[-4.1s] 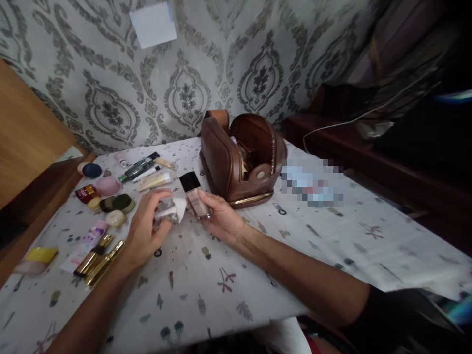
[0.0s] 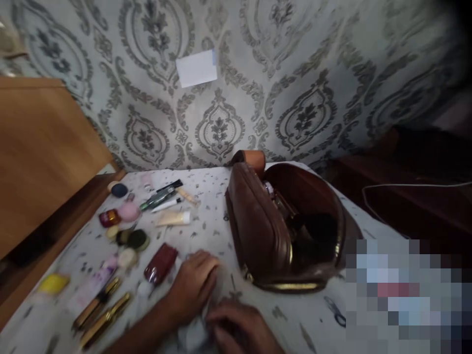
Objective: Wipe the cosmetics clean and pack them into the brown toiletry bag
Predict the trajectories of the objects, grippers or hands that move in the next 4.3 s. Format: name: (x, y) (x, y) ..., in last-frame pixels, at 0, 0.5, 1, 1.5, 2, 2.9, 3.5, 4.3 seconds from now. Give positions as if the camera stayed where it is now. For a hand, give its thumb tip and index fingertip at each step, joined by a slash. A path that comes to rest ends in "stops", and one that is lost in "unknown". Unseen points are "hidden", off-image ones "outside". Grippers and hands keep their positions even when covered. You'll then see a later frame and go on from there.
white wet wipe: (196, 329) (188, 337) (193, 326) (178, 324) (181, 322) (198, 314) (189, 308) (173, 315)
small jar with yellow lid: (50, 286) (50, 286) (50, 286) (46, 287) (41, 288) (212, 266) (204, 288) (195, 293)
left hand: (216, 271)/(221, 277) (212, 270)/(218, 272) (210, 271)/(217, 271) (70, 266)/(80, 252) (46, 294)/(44, 273) (204, 340)/(203, 301) (192, 300)/(200, 286) (176, 276)/(188, 272)
right hand: (211, 330)/(200, 328) (192, 343)/(190, 334) (190, 335)/(196, 320) (178, 291)/(179, 283) (181, 308)/(179, 300) (195, 283)/(204, 266) (190, 305)/(187, 287) (173, 328)/(179, 280)

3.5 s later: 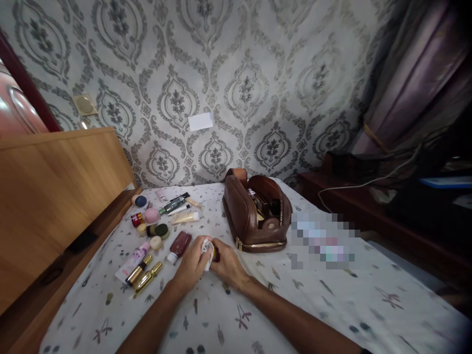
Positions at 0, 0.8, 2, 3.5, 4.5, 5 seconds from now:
white wet wipe: (207, 253) (197, 260) (197, 257) (194, 258) (201, 252) (200, 249)
small jar with yellow lid: (214, 253) (209, 251) (209, 247) (204, 254) (214, 245) (216, 242)
left hand: (209, 246)/(213, 242) (199, 234)/(204, 240) (198, 237)/(200, 238) (197, 234)/(197, 245) (203, 242)/(205, 243) (202, 246)/(205, 248)
right hand: (206, 258)/(203, 249) (199, 262)/(199, 242) (202, 256)/(209, 242) (198, 264)/(201, 248) (207, 241)/(206, 249) (205, 246)/(214, 239)

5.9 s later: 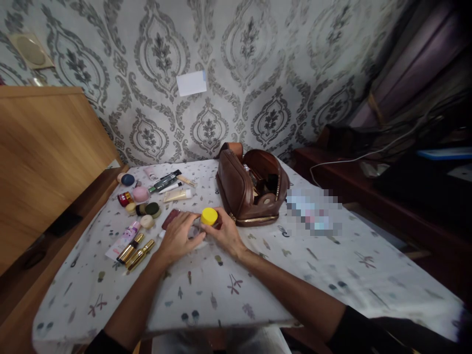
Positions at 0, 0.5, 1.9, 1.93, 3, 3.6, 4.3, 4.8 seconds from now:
white wet wipe: (195, 233) hidden (197, 242) stops
small jar with yellow lid: (210, 217) (202, 224) (268, 187) (268, 187) (262, 199) hidden hidden hidden
left hand: (201, 230)/(201, 220) (202, 229)/(202, 214) (272, 191)/(267, 184) (271, 191)/(267, 185) (259, 202)/(259, 198) (259, 206)/(259, 205) (260, 201)/(256, 203) (255, 200)/(255, 202)
right hand: (202, 224)/(207, 215) (201, 233)/(202, 218) (281, 226)/(269, 213) stops

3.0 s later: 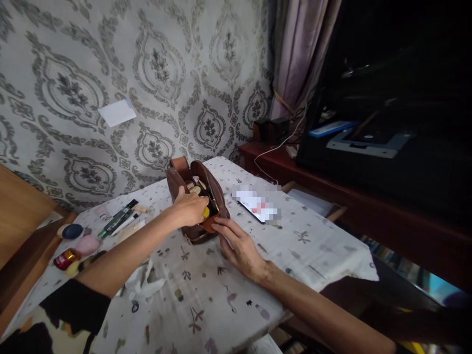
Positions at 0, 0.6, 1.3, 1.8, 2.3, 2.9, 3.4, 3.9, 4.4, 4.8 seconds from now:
white wet wipe: (146, 282) (146, 282) (146, 282) (146, 282) (146, 282) (146, 282) (146, 282) (136, 285) (139, 286) (138, 276)
left hand: (202, 215)/(203, 210) (204, 219)/(206, 217) (203, 213)/(204, 215) (201, 214)/(203, 214) (202, 214)/(203, 217) (179, 224)/(184, 217) (150, 280)/(148, 259) (130, 282)/(134, 265) (146, 287)/(143, 261) (133, 269)/(135, 264)
right hand: (222, 235)/(208, 226) (223, 236)/(207, 225) (223, 236)/(209, 228) (222, 237)/(207, 228) (222, 237)/(207, 227) (222, 238)/(208, 226) (220, 238)/(207, 221) (218, 250)/(202, 249) (141, 285)/(130, 287) (151, 269)/(141, 270)

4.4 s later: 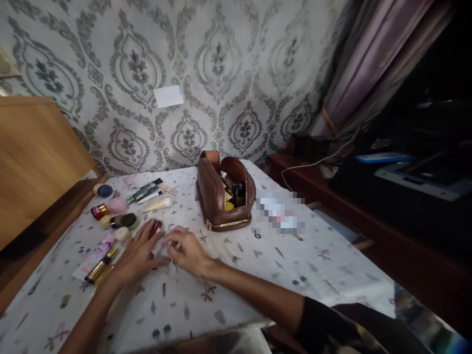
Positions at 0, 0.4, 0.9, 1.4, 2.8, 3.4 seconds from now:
white wet wipe: (163, 250) (162, 241) (161, 228) (158, 223) (161, 227) (157, 232)
dark red bottle with white cap: (154, 228) (154, 228) (157, 235) (161, 243) (170, 220) (169, 227)
left hand: (166, 253)/(165, 231) (158, 234)/(158, 232) (164, 225)/(161, 214) (157, 217)/(152, 221) (166, 225)/(162, 211) (151, 211)/(156, 216)
right hand: (168, 248)/(159, 247) (174, 240)/(166, 238) (173, 243)/(164, 239) (156, 259)/(159, 233) (173, 226)/(175, 223) (165, 236)/(167, 235)

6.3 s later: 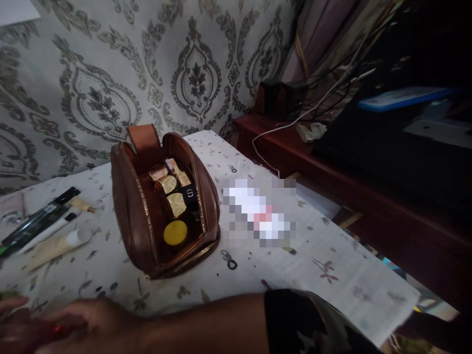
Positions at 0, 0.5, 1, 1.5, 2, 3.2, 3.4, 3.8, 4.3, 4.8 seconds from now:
dark red bottle with white cap: hidden (47, 316) outside (44, 336) outside (170, 226) (174, 224) (181, 222) (179, 219) hidden

